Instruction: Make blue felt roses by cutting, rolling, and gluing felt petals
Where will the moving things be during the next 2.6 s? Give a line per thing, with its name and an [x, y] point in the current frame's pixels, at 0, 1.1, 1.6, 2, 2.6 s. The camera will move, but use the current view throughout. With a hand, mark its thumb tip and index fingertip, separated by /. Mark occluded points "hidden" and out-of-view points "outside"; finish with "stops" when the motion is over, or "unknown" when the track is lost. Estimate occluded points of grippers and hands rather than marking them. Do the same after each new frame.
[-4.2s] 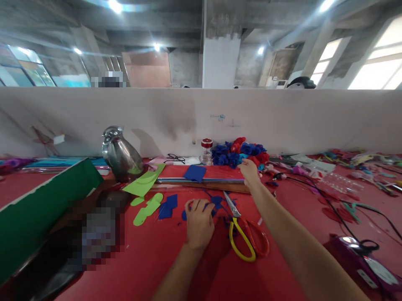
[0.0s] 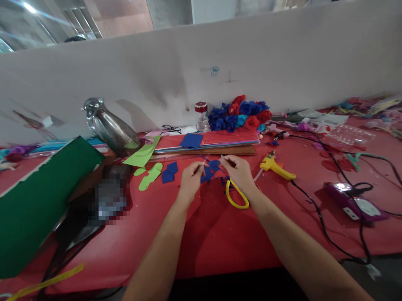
thin wooden stick: [202, 165] [195, 162] [192, 163] [190, 162] [197, 162]
right hand: [220, 160]/[217, 164] [210, 169]/[214, 168] [219, 164]/[216, 162] [214, 166]/[214, 166] [210, 169]/[212, 170]

